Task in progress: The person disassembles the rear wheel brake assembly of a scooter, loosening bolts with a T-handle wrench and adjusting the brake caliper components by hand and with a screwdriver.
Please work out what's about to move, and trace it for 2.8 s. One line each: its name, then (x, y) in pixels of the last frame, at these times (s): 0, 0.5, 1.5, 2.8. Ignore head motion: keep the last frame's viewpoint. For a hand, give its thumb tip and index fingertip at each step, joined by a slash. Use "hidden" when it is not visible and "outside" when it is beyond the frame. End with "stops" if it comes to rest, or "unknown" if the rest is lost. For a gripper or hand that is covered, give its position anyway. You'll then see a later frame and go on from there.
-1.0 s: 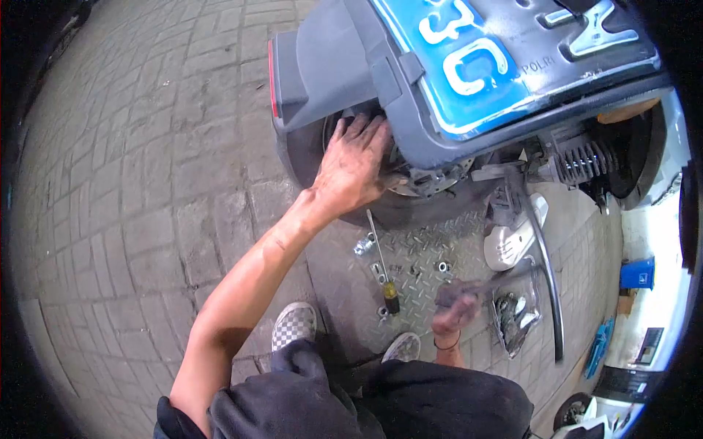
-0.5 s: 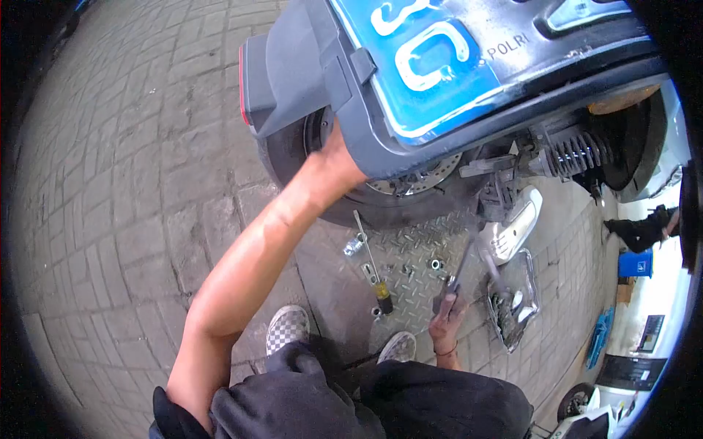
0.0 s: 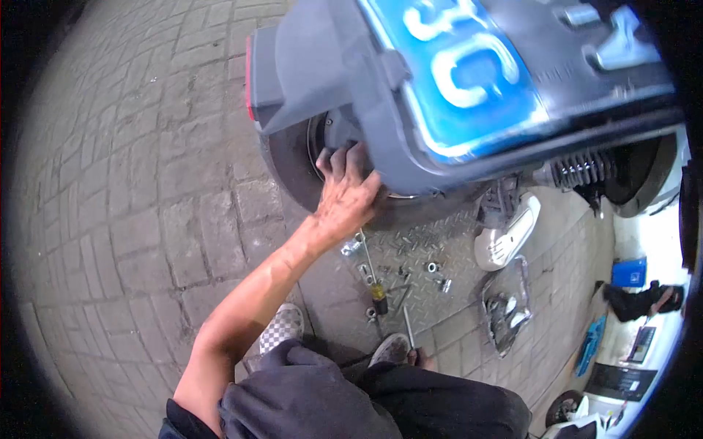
left hand: (381, 195)/(385, 166) (370, 185)/(379, 163) (421, 227)/(415, 177) (389, 172)/(394, 145)
right hand: (412, 350)/(414, 354) (433, 359)/(434, 357) (445, 345)/(444, 343) (437, 212)/(450, 197)

